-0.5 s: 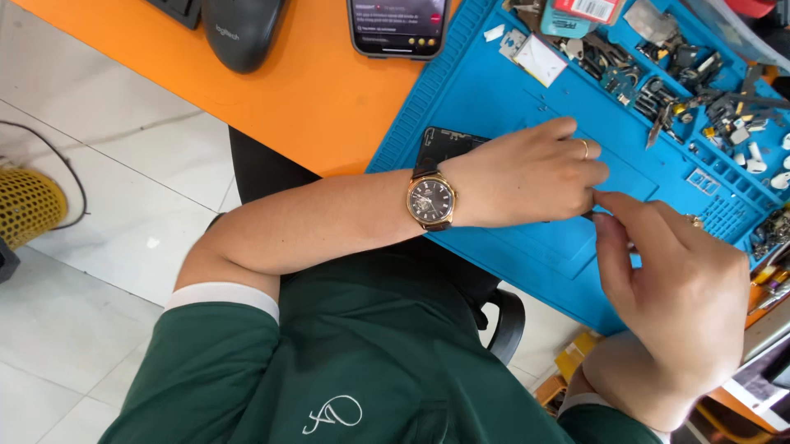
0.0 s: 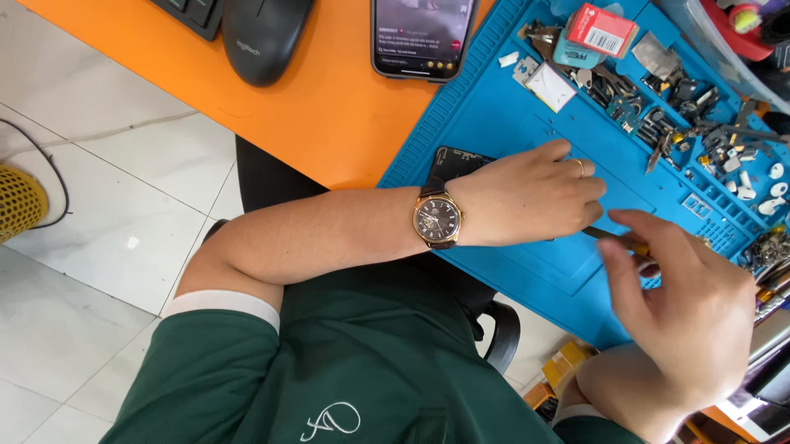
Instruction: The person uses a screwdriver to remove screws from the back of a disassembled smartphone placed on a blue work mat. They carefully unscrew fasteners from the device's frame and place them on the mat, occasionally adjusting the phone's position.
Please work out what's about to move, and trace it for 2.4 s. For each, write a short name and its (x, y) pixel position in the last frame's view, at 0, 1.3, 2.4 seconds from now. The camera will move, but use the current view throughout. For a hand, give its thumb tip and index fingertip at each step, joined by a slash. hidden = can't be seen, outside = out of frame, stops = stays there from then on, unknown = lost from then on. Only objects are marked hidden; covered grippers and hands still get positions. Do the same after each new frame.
left hand: (573, 206)/(567, 213) (567, 116)/(531, 92) (571, 141)/(533, 144)
right hand: (595, 248)/(611, 217) (635, 233)/(647, 233) (630, 221)/(638, 224)

